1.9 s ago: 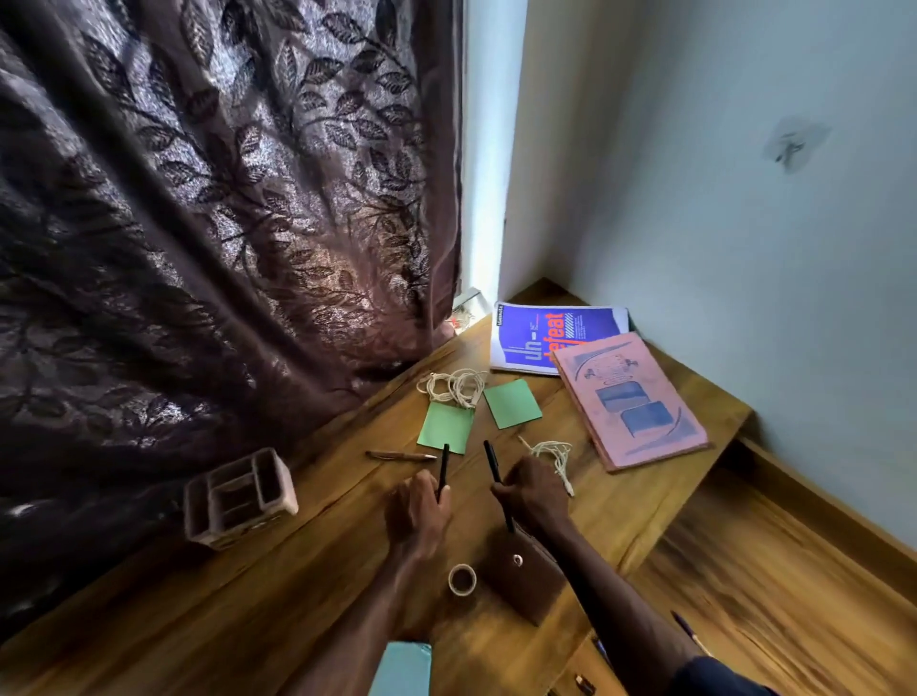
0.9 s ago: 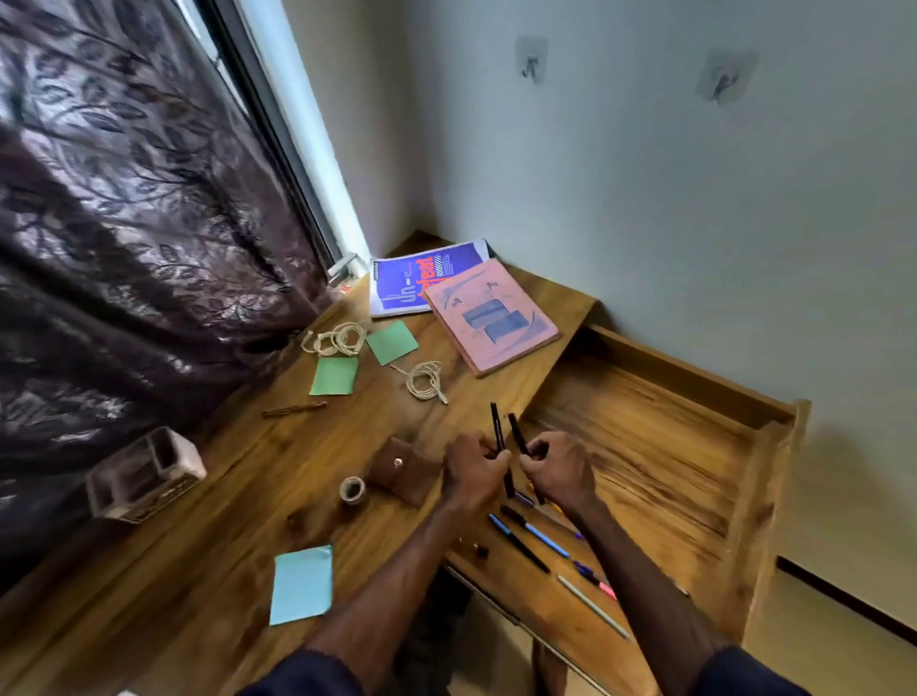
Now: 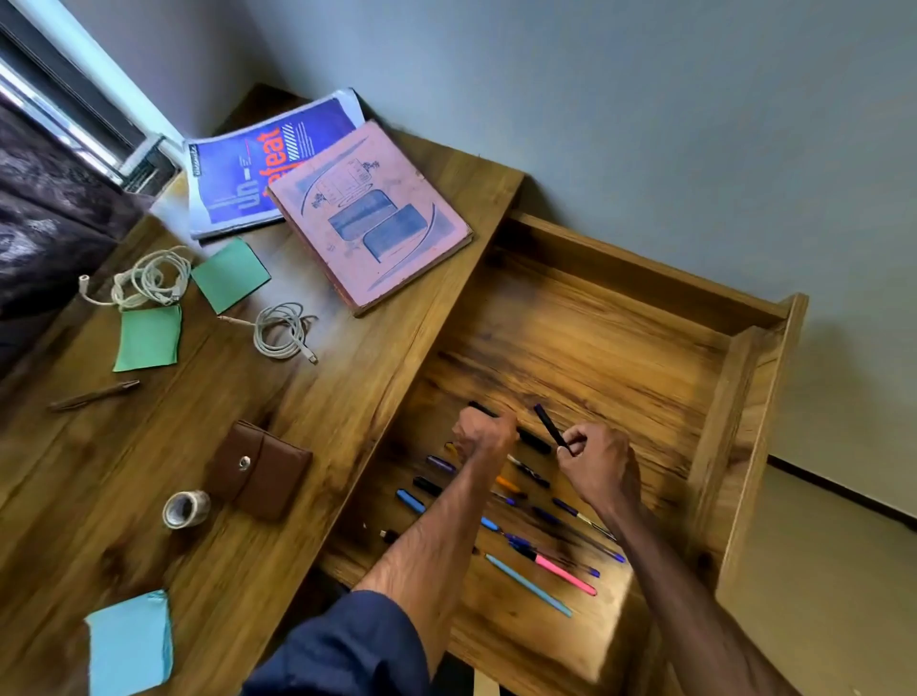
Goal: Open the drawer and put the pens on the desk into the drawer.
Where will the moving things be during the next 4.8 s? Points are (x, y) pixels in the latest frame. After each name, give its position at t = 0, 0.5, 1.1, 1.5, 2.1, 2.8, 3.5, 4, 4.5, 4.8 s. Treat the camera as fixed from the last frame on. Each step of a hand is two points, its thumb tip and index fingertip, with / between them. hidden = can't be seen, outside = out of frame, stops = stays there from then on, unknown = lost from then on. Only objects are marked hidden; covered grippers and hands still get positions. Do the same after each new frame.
black pen: (562, 442) (592, 485) (598, 496) (607, 497) stops
brown pen with metal tip: (95, 395) (95, 395) (95, 395) (95, 395) (95, 395) (95, 395) (191, 391) (271, 389) (475, 405) (581, 440)
left hand: (512, 420)/(495, 427) (514, 417)/(506, 429) (517, 425)/(508, 438) (480, 428)/(481, 466) (151, 451)/(167, 467) (34, 521)/(13, 480) unknown
right hand: (560, 449)/(562, 443) (595, 495)/(594, 482) (600, 503)/(602, 482) (512, 425)/(516, 431) (207, 450)/(211, 444) (51, 422)/(58, 412) unknown

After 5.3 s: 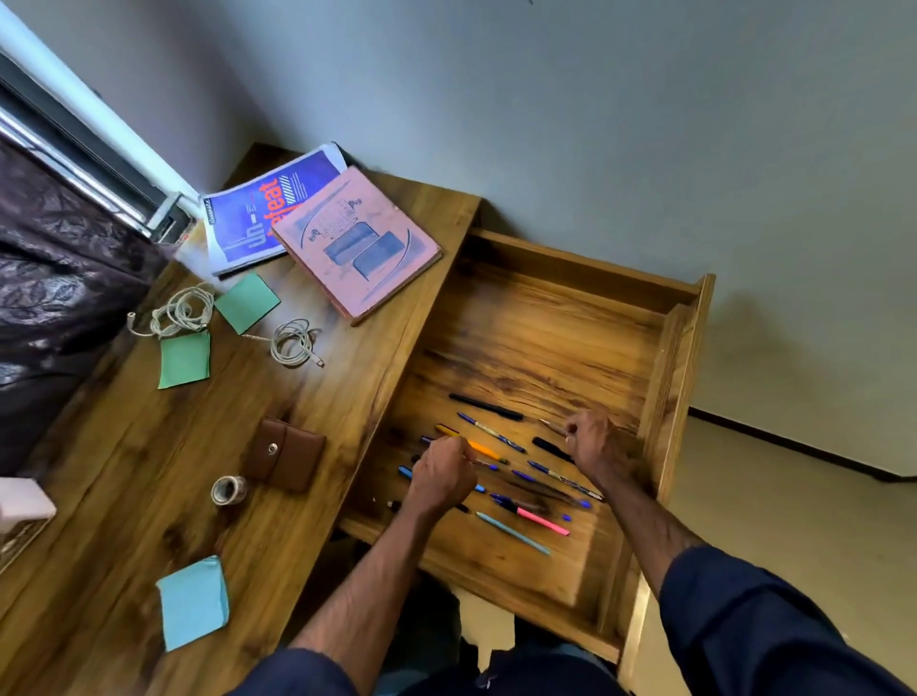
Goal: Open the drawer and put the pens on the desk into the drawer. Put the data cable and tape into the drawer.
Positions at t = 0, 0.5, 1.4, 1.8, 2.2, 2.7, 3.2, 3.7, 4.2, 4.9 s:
coiled white data cable: (292, 343) (292, 343) (292, 343) (292, 343) (292, 343) (292, 343) (267, 343) (272, 354) (247, 329) (274, 386)
coiled white data cable: (189, 309) (189, 309) (189, 309) (189, 309) (189, 309) (189, 309) (189, 309) (193, 309) (168, 306) (258, 377)
left hand: (462, 457)/(472, 460) (437, 452)/(445, 455) (155, 561)/(156, 558) (161, 516)/(169, 527) (188, 500)/(191, 487) (170, 429)/(177, 420) (170, 322)/(164, 325) (188, 312)/(160, 317) (161, 309)/(156, 310) (248, 380)/(242, 376)
right hand: (577, 434)/(569, 436) (516, 425)/(520, 404) (222, 545)/(223, 532) (187, 506)/(204, 504) (243, 491)/(238, 480) (243, 373)/(263, 358) (257, 363)/(264, 360) (257, 371)/(263, 367) (232, 348)/(241, 344) (261, 401)/(262, 395)

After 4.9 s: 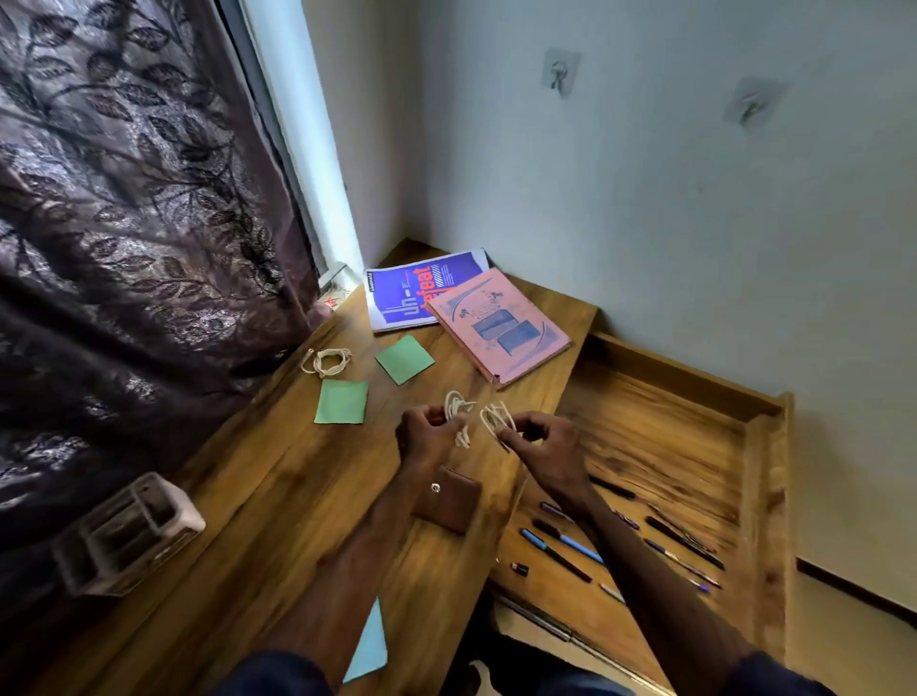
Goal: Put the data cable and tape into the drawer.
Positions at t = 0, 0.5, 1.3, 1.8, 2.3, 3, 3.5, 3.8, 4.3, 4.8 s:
coiled white data cable: (497, 422) (543, 425) (647, 433) (630, 437) (607, 424) (579, 406) stops
coiled white data cable: (457, 416) (522, 424) (606, 446) (583, 438) (557, 435) stops
left hand: (466, 415)/(447, 413) (535, 425)/(515, 418) (618, 460)/(598, 455) (597, 450)/(586, 454) (561, 441)/(555, 451) (562, 456)/(547, 454) (572, 458)/(567, 445) (557, 435)/(550, 429) (449, 459)/(446, 453) (333, 446)/(290, 414)
right hand: (500, 430)/(499, 426) (541, 441)/(537, 423) (651, 452)/(652, 439) (635, 456)/(637, 442) (613, 441)/(615, 425) (593, 420)/(585, 408) (605, 415)/(593, 404) (589, 418)/(574, 411) (484, 453)/(471, 448) (371, 407)/(360, 401)

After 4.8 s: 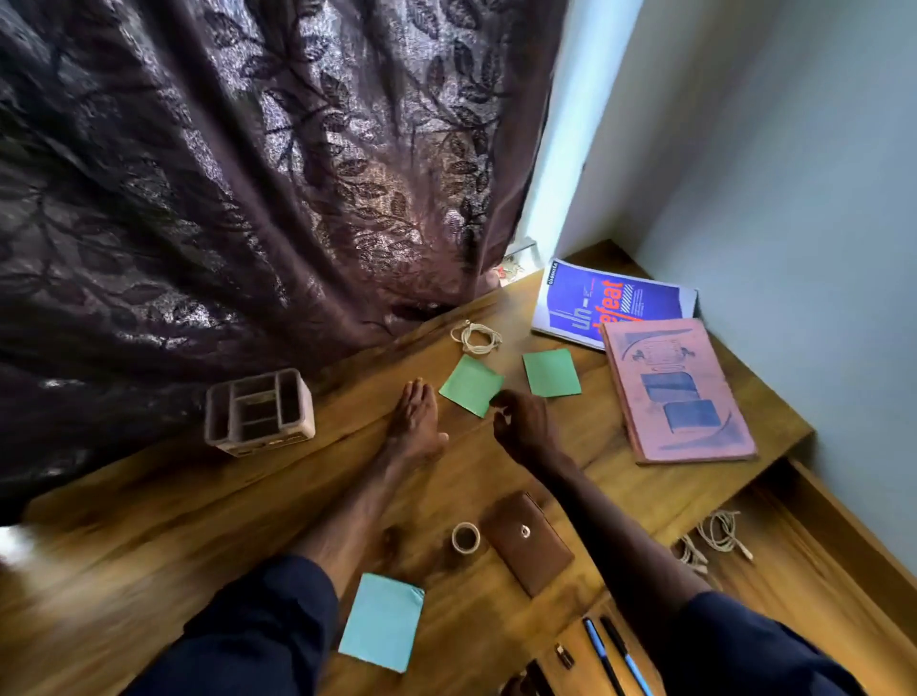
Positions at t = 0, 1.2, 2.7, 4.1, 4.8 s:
coiled white data cable: (477, 337) (514, 386) (766, 535) (763, 505) (763, 505)
left hand: (448, 431)/(425, 378) (440, 395)/(442, 380) (778, 529)/(763, 520) (711, 512)/(748, 481) (627, 555)/(659, 551)
right hand: (504, 418)/(495, 403) (515, 404)/(512, 399) (799, 556)/(799, 554) (801, 555)/(791, 547) (689, 560)/(677, 545)

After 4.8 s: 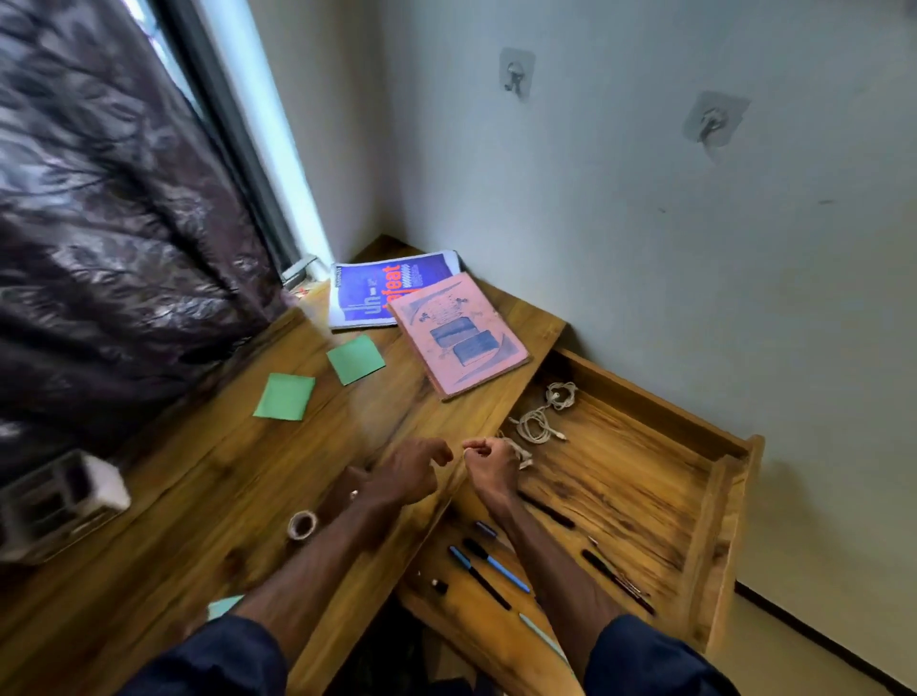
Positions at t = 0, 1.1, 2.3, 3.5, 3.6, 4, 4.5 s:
brown leather wallet: (348, 495) (350, 498) (559, 482) (573, 487) stops
small tape roll: (302, 525) (305, 525) (484, 477) (521, 477) (529, 475) (565, 462) (580, 448)
left hand: (423, 471)/(451, 456) (312, 535)/(293, 501) (498, 483)/(491, 470) (536, 486)/(528, 463) (543, 483)/(535, 461) (567, 462)/(570, 443) (566, 452)/(573, 423)
right hand: (471, 452)/(464, 446) (337, 529)/(365, 474) (568, 473)/(572, 476) (582, 492)/(595, 507) (584, 493)/(609, 507) (563, 458)/(568, 448) (569, 446)/(577, 440)

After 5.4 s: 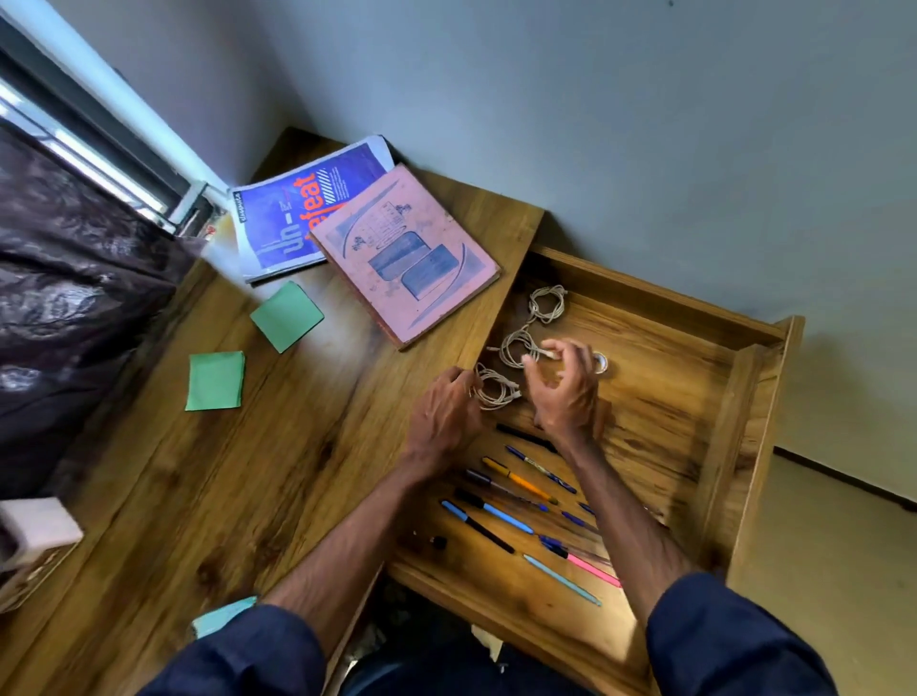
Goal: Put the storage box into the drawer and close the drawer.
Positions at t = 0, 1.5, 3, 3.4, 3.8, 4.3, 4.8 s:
pink compartment storage box: (34, 548) (34, 548) (152, 492) (311, 449) (467, 441) (550, 401) (673, 373)
left hand: (475, 393)/(479, 382) outside unknown
right hand: (527, 359)/(544, 348) (101, 608)/(111, 565) (137, 553)/(138, 566) (332, 503)/(330, 506) (509, 501)/(511, 500) (592, 459)/(596, 453) (684, 409)/(677, 413)

